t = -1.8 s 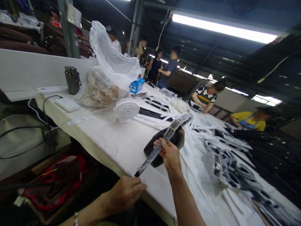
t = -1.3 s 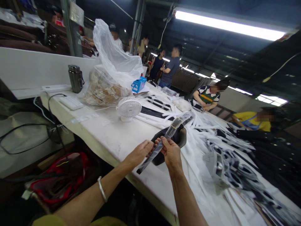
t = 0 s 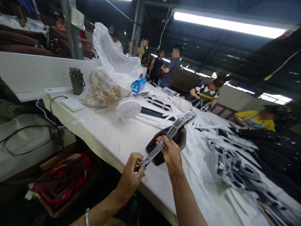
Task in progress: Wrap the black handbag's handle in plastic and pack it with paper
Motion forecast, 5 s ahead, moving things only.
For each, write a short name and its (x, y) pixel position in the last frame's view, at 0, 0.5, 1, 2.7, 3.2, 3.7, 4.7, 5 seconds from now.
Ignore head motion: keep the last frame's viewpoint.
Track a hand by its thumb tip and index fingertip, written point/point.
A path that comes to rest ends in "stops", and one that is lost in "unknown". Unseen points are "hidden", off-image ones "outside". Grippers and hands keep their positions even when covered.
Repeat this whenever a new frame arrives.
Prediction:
black handbag: (166, 143) (166, 143) (168, 142) (171, 142) (172, 142) (169, 141) (167, 139) (166, 139)
clear plastic sleeve: (152, 154) (153, 152) (151, 153) (154, 153) (155, 154) (157, 152) (152, 161) (152, 163)
left hand: (142, 167)/(143, 163) (135, 166)/(139, 169) (156, 139)/(155, 145) (163, 146)/(159, 150) (164, 146)/(160, 150) (162, 146)/(161, 151) (159, 145)/(159, 151) (159, 150)/(159, 155)

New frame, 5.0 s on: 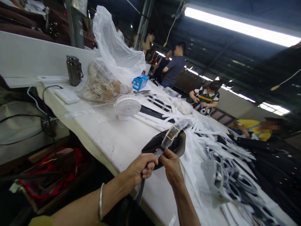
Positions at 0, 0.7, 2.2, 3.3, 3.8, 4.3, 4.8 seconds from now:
black handbag: (166, 144) (166, 145) (165, 144) (166, 148) (162, 148) (165, 150) (159, 152)
clear plastic sleeve: (148, 171) (151, 165) (153, 166) (149, 158) (147, 159) (141, 128) (149, 129)
left hand: (157, 157)/(156, 162) (160, 155)/(157, 163) (160, 160)/(157, 168) (133, 216)/(123, 224) (153, 199)/(164, 176) (143, 154)/(148, 137) (147, 136)/(146, 136)
right hand: (157, 153)/(158, 151) (160, 151)/(163, 149) (162, 157)/(159, 158) (164, 149)/(159, 150) (185, 134)/(184, 124) (185, 134)/(185, 139) (175, 151)/(177, 153)

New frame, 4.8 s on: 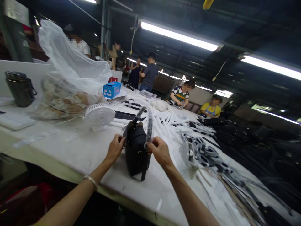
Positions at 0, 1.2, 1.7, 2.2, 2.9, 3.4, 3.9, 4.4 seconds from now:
black handbag: (137, 149) (130, 144) stops
clear plastic sleeve: hidden hidden hidden hidden hidden hidden (205, 190) (216, 189)
left hand: (125, 139)/(124, 140) (132, 158)/(127, 154) (130, 146)/(124, 144) (129, 148)/(125, 148) (126, 160)/(122, 159) (124, 164)/(121, 164) (120, 168)/(119, 169) (115, 171)/(114, 162)
right hand: (148, 143)/(150, 144) (210, 180)/(207, 180) (218, 190)/(221, 191) (204, 202)/(205, 199) (203, 199)/(204, 201) (199, 182)/(201, 185) (201, 184)/(203, 185) (213, 181)/(215, 188)

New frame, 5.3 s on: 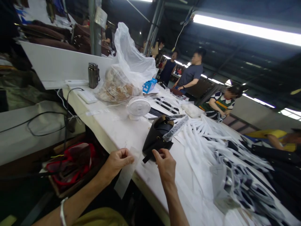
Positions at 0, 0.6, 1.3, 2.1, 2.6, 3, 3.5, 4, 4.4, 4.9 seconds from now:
black handbag: (158, 137) (158, 136) (159, 136) (159, 136) (159, 136) (161, 136) (161, 135) (160, 132) (157, 131) (157, 131)
clear plastic sleeve: (126, 175) (128, 168) (124, 174) (124, 175) (130, 175) (143, 162) (149, 154) (149, 152) (147, 154) (150, 147)
left hand: (136, 157)/(129, 161) (136, 159)/(133, 163) (136, 164)/(132, 166) (137, 165)/(134, 165) (147, 153)/(144, 159) (154, 145)/(152, 150) (158, 137)/(158, 140) (158, 136)/(158, 139) (157, 139)/(156, 138) (153, 143)/(154, 144)
right hand: (154, 150)/(157, 151) (156, 151)/(156, 149) (154, 149)/(155, 149) (151, 151)/(152, 151) (152, 152)/(152, 155) (170, 138)/(170, 137) (168, 144)/(167, 149) (160, 139)/(158, 148) (157, 138)/(158, 146) (157, 138)/(158, 143)

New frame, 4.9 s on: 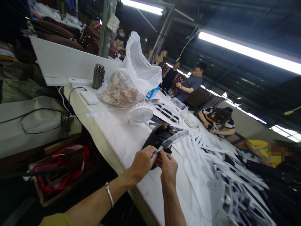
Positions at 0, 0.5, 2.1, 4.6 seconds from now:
clear plastic sleeve: (151, 158) (154, 158) (147, 173) (149, 161)
left hand: (155, 154)/(156, 155) (154, 157)/(157, 155) (130, 190)/(131, 194) (161, 154)/(156, 157)
right hand: (160, 148)/(160, 154) (158, 148)/(159, 154) (163, 149)/(164, 159) unknown

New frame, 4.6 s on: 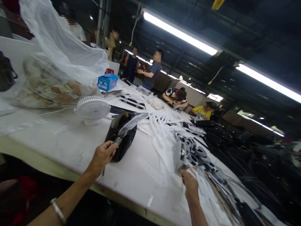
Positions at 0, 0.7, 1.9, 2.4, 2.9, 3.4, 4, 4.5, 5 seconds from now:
black handbag: (121, 136) (117, 134) (114, 134) (113, 134) (114, 135) (114, 133) (114, 134) (114, 135) (116, 139)
clear plastic sleeve: (108, 157) (112, 149) (105, 175) (104, 174) (111, 151) (111, 151) (101, 173) (111, 155) (123, 168)
left hand: (121, 144)/(117, 149) (117, 144)/(113, 152) (117, 145)/(116, 155) (117, 146)/(118, 154) (115, 147)/(112, 155) (114, 148)/(113, 154) (112, 145)/(114, 154) (115, 153)/(116, 160) (97, 177)/(97, 181)

